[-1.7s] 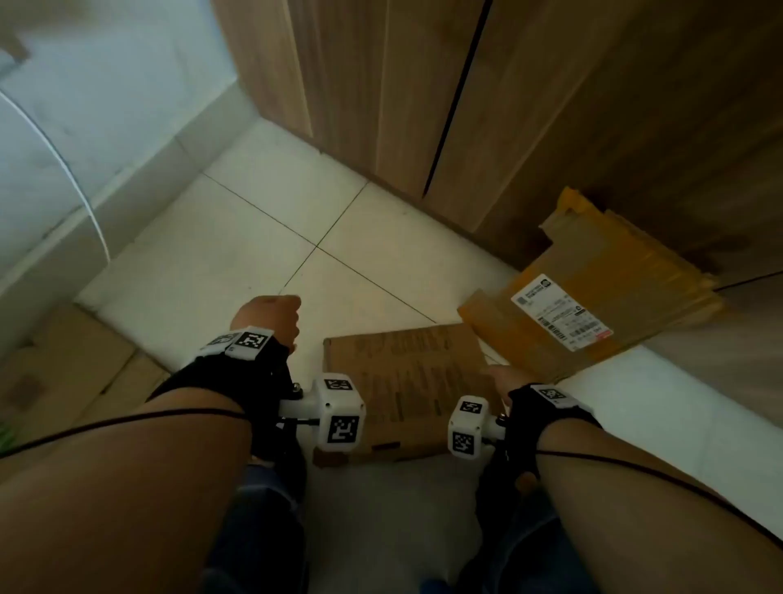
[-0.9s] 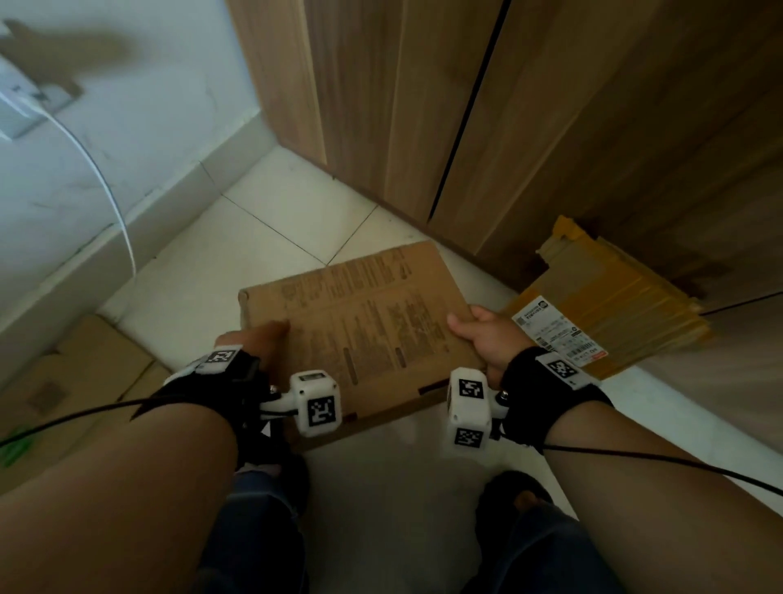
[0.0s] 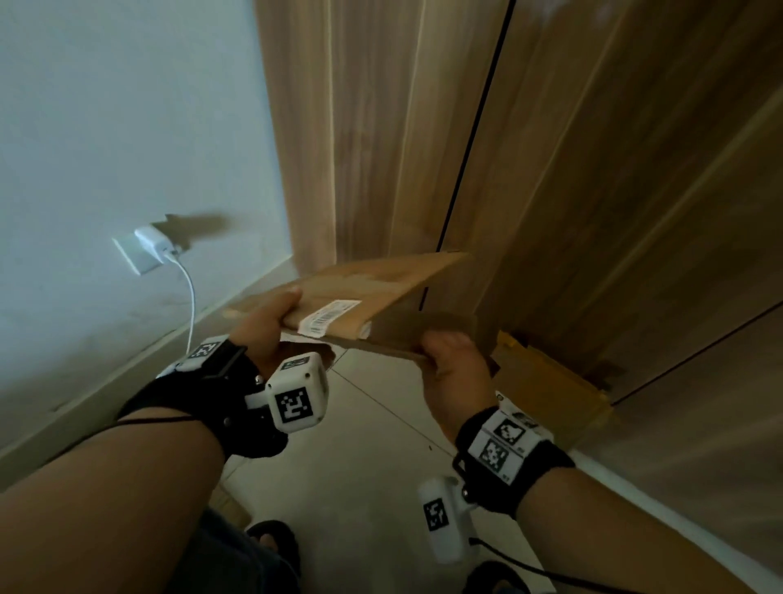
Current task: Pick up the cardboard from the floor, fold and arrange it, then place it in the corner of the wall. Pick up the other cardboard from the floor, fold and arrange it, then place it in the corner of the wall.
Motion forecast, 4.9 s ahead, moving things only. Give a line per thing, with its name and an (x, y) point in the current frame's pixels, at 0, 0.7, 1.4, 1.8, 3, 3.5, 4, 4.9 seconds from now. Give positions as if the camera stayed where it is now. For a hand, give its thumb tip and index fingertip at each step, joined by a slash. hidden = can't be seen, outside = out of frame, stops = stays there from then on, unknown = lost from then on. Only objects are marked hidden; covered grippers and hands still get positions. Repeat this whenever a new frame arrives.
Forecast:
brown cardboard with printed text: (361, 300) (336, 299) (324, 305) (315, 295) (289, 306) (304, 321) stops
left hand: (303, 293)/(317, 325) (286, 307)/(295, 309) (282, 306)/(270, 294) (275, 297)/(268, 277) (287, 332)/(284, 338) (270, 344)/(267, 352) (276, 353)/(271, 353) unknown
right hand: (428, 364)/(414, 360) (473, 300)/(422, 315) (421, 307)/(408, 298) (385, 322)/(380, 322) (317, 352)/(315, 361) (316, 362)/(320, 374) (325, 358)/(345, 364) (438, 355)/(459, 357)

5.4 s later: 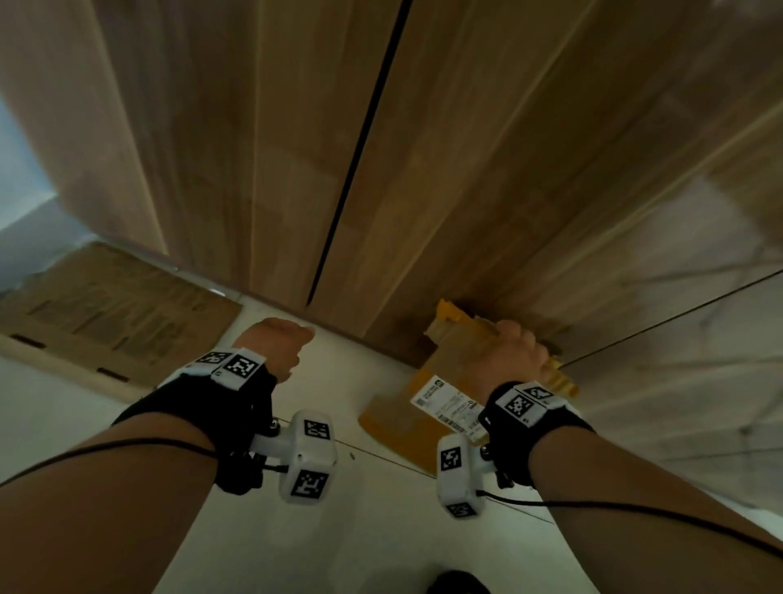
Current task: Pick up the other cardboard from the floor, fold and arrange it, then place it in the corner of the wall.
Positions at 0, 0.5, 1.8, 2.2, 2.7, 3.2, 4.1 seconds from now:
cardboard with orange tape: (455, 386) (386, 388) (208, 331) (119, 268) (57, 302) (94, 316) (99, 311)
left hand: (310, 328)/(306, 333) (294, 345)/(291, 354) (74, 320)/(59, 321) (122, 307)/(142, 318) (62, 345)/(43, 338) (70, 365)/(48, 346) (97, 361)/(91, 339)
right hand: (475, 360)/(497, 328) (408, 324)/(419, 307) (308, 290)/(305, 293) (192, 369)/(192, 334) (216, 325)/(226, 324) (224, 340)/(223, 331) (178, 360)/(224, 355)

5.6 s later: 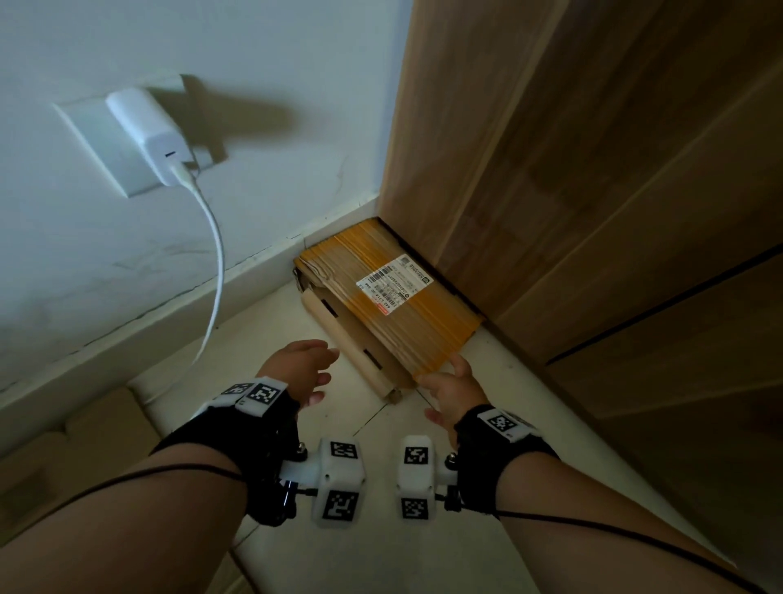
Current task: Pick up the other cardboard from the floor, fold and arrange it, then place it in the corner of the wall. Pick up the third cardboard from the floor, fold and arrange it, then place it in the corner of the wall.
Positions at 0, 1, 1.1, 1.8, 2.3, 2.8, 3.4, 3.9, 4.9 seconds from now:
cardboard with green tape: (73, 459) (73, 459) (73, 459) outside outside outside (124, 538) outside (112, 548)
left hand: (334, 351)/(334, 342) (37, 569)/(8, 564) outside outside outside outside (18, 484)/(48, 485) outside (6, 540)/(133, 429)
right hand: (414, 383)/(438, 356) (271, 481)/(276, 477) (253, 497)/(263, 492) (196, 543)/(227, 500) (213, 512)/(222, 492) (323, 487)/(290, 475) (413, 386)/(443, 314) (290, 443)/(273, 393) (284, 492)/(244, 359)

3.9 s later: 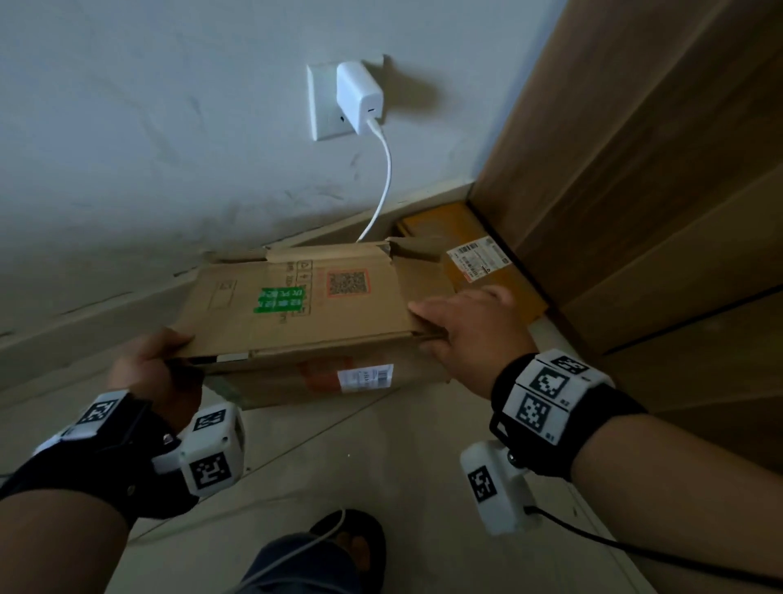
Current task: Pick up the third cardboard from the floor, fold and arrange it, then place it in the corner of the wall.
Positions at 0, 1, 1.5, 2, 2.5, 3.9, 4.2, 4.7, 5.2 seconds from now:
cardboard with green tape: (324, 325) (365, 323) (356, 304) (413, 223) (505, 229) (523, 263) (497, 288) (479, 279) (476, 267)
left hand: (193, 331)/(194, 342) (291, 313)/(317, 294) (207, 259)/(255, 282) (309, 288)/(286, 292) (422, 296)/(361, 279) (534, 270)/(530, 287) (481, 302)/(483, 293) (459, 280)/(453, 277) (444, 309)/(432, 287)
right hand: (416, 332)/(403, 299) (400, 370)/(387, 269) (421, 282)/(399, 269) (506, 237)/(496, 218) (607, 266)/(591, 247) (512, 327)/(521, 274) (509, 335)/(509, 297) (525, 354)/(523, 362) (505, 328)/(513, 332)

